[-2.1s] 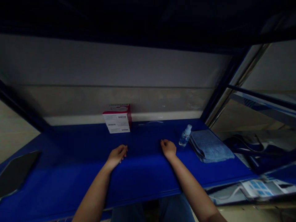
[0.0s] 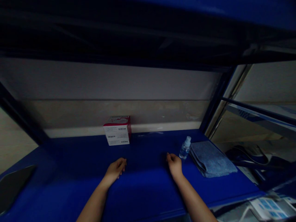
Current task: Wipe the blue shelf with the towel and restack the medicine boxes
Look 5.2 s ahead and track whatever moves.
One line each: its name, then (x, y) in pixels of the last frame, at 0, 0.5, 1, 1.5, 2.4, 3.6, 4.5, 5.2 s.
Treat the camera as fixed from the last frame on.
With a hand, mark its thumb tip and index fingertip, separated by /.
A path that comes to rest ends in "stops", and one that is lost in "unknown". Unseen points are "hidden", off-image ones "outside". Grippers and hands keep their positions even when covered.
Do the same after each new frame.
small clear spray bottle: (185, 148) (187, 147) (166, 154) (154, 164) (170, 151) (184, 148) stops
pink and white medicine box: (117, 123) (117, 123) (117, 123) (117, 123) (117, 123) (117, 123) (120, 125) (166, 163)
left hand: (127, 159)/(126, 166) (127, 159)/(126, 165) (133, 156)/(132, 161) (151, 161)/(151, 159) (145, 163)/(146, 153) (127, 158)/(126, 164) (108, 130)/(111, 125) (119, 132)/(119, 130)
right hand: (168, 153)/(167, 161) (182, 150)/(191, 148) (164, 159)/(164, 156) (151, 167)/(152, 167) (164, 151)/(167, 151) (161, 164)/(160, 167) (128, 132)/(126, 128) (176, 158)/(175, 157)

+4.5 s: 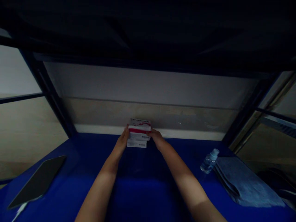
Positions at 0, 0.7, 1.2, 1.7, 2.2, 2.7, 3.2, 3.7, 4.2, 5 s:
pink and white medicine box: (140, 126) (184, 173) (183, 173) (183, 172) (183, 172) (181, 169) (182, 170) (181, 171) (182, 170) (184, 169)
pink and white medicine box: (138, 136) (138, 131) (148, 150) (158, 171) (158, 171) (158, 171) (158, 171) (158, 171) (158, 171) (159, 168)
pink and white medicine box: (137, 144) (137, 144) (137, 144) (139, 138) (137, 138) (134, 140) (134, 158) (142, 156) stops
left hand: (129, 130)/(131, 125) (137, 133)/(137, 131) (142, 167)/(142, 155) (138, 147)/(139, 135) (131, 141)/(133, 138) (136, 147)/(135, 139) (133, 157)/(131, 156) (136, 158)/(134, 147) (138, 184)/(137, 184) (163, 187)/(164, 165)
right hand: (146, 134)/(144, 129) (195, 169)/(193, 168) (195, 169)/(192, 167) unknown

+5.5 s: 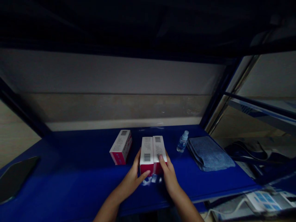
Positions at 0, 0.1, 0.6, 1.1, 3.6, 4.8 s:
pink and white medicine box: (160, 153) (159, 154) (159, 153) (157, 155) (145, 145) (142, 165)
pink and white medicine box: (147, 155) (147, 157) (147, 157) (144, 154) (147, 159) (141, 149)
pink and white medicine box: (121, 147) (121, 147) (120, 149) (132, 151) (146, 166) (139, 139)
left hand: (145, 169)/(140, 150) (138, 170)/(137, 151) (123, 152)/(117, 145) (130, 160)/(123, 148) (129, 142)/(143, 146) (140, 175)/(126, 148)
right hand: (162, 156)/(162, 147) (164, 156)/(161, 147) (154, 169)/(164, 148) (166, 153)/(163, 147) (150, 132)/(148, 140) (151, 179)/(155, 141)

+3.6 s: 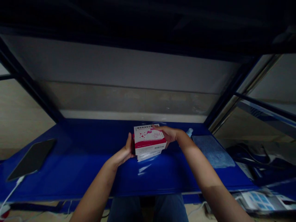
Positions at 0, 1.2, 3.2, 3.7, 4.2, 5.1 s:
small clear spray bottle: (189, 133) (189, 133) (189, 133) (189, 133) (184, 137) (172, 145)
pink and white medicine box: (149, 138) (146, 155) (121, 127) stops
pink and white medicine box: (150, 150) (145, 140) (123, 115) stops
pink and white medicine box: (149, 157) (144, 131) (126, 111) stops
left hand: (134, 133)/(147, 139) (142, 164)/(131, 139) (118, 140)/(111, 133) (132, 162)/(132, 164) (131, 163)/(132, 165) (129, 158)/(128, 164)
right hand: (155, 125)/(151, 133) (153, 168)/(158, 134) (135, 138)/(138, 132) (186, 150)/(186, 151) (180, 134)/(183, 134) (166, 132)/(167, 143)

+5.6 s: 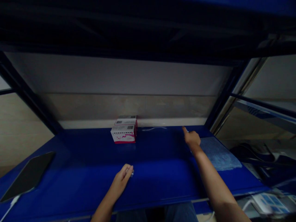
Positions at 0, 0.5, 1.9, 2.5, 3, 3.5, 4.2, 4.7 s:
small clear spray bottle: (191, 143) (138, 154) (150, 160) (100, 140) (108, 134) stops
blue towel: (219, 154) (219, 154) (219, 154) (216, 152) (205, 147) (166, 143) (164, 153) (171, 153)
left hand: (133, 168)/(133, 174) (138, 175)/(135, 181) (147, 170)/(146, 152) (107, 146)/(100, 142) (106, 150)/(101, 146) (125, 150)/(123, 147) (146, 146)/(146, 141) (147, 144)/(151, 142)
right hand: (181, 127)/(185, 136) (124, 149)/(134, 153) (145, 161)/(146, 160) (200, 161)/(205, 150) (205, 133)/(204, 136) (201, 137)/(199, 138) (176, 145)/(173, 137) (177, 139)/(177, 137)

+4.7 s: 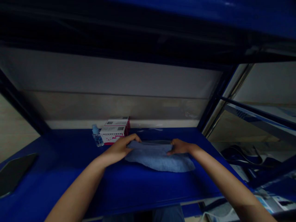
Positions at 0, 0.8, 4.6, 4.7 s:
left hand: (136, 147)/(140, 145) (133, 176)/(139, 166) (116, 165)/(117, 157) (116, 164)/(117, 156)
right hand: (169, 142)/(169, 140) (167, 160)/(172, 149) unknown

